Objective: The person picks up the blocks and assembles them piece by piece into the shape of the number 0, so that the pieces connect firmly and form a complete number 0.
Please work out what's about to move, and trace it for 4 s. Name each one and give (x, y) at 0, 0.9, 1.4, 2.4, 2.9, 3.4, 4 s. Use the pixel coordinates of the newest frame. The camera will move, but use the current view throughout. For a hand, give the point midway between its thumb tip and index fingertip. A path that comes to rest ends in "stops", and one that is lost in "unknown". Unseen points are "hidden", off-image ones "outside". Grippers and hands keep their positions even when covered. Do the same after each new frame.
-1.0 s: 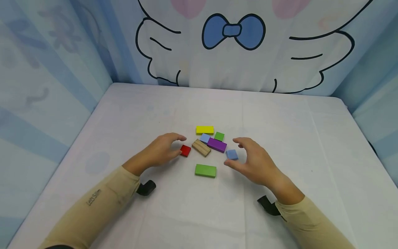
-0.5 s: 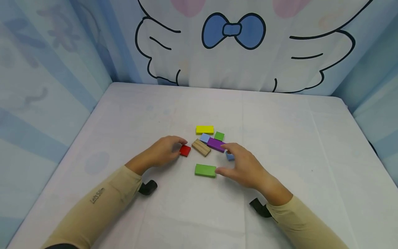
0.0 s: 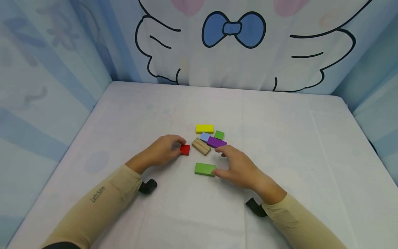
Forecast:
small red square block: (185, 149) (186, 150) (187, 151) (189, 156) (190, 157) stops
left hand: (185, 147) (186, 149) (187, 151) (189, 155) (190, 157) stops
right hand: (215, 161) (213, 168) (213, 170) (209, 172) stops

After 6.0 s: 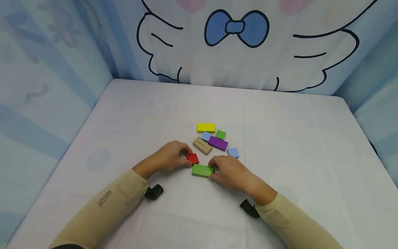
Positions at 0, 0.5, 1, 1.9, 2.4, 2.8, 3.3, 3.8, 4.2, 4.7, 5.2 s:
small light blue square block: (233, 153) (233, 153) (233, 153) (233, 153) (233, 153) (233, 152) (233, 153) (232, 155) (229, 157) (227, 158) (223, 159)
right hand: (210, 171) (210, 171) (212, 166) (231, 155) (234, 153) (235, 151) (236, 151) (235, 154) (234, 156) (231, 157) (228, 158)

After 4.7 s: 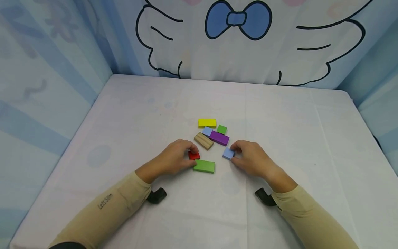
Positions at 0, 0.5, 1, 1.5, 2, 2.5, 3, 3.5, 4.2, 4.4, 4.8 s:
small light blue square block: (229, 154) (225, 155) (221, 157) (220, 158) stops
right hand: (232, 153) (229, 154) (225, 156) (223, 158) (222, 159) stops

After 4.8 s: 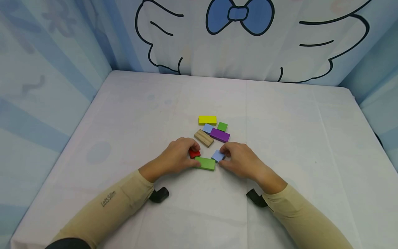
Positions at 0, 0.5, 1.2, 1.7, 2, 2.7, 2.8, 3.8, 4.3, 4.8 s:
long purple block: (220, 136) (220, 136) (220, 136) (220, 136) (220, 136) (223, 138) (224, 140) (216, 139) (212, 139) (208, 138)
long natural wood block: (204, 138) (204, 138) (204, 138) (204, 138) (204, 138) (204, 138) (204, 138) (196, 136) (192, 134) (188, 133)
small light blue square block: (208, 129) (208, 129) (208, 129) (208, 129) (208, 129) (208, 129) (208, 129) (205, 129) (201, 128) (199, 127)
right hand: (221, 157) (221, 157) (226, 148) (229, 139) (228, 137) (231, 139) (232, 139) (224, 140) (219, 140) (215, 140)

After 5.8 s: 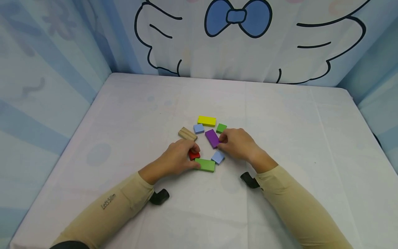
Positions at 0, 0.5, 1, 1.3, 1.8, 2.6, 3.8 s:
long purple block: (213, 139) (212, 139) (213, 139) (213, 140) (218, 137) (220, 136) (224, 141)
small green square block: (221, 128) (221, 128) (221, 128) (221, 128) (223, 122) (226, 119) (227, 121)
right hand: (220, 143) (214, 136) (214, 136) (215, 138) (219, 136) (221, 134) (227, 141)

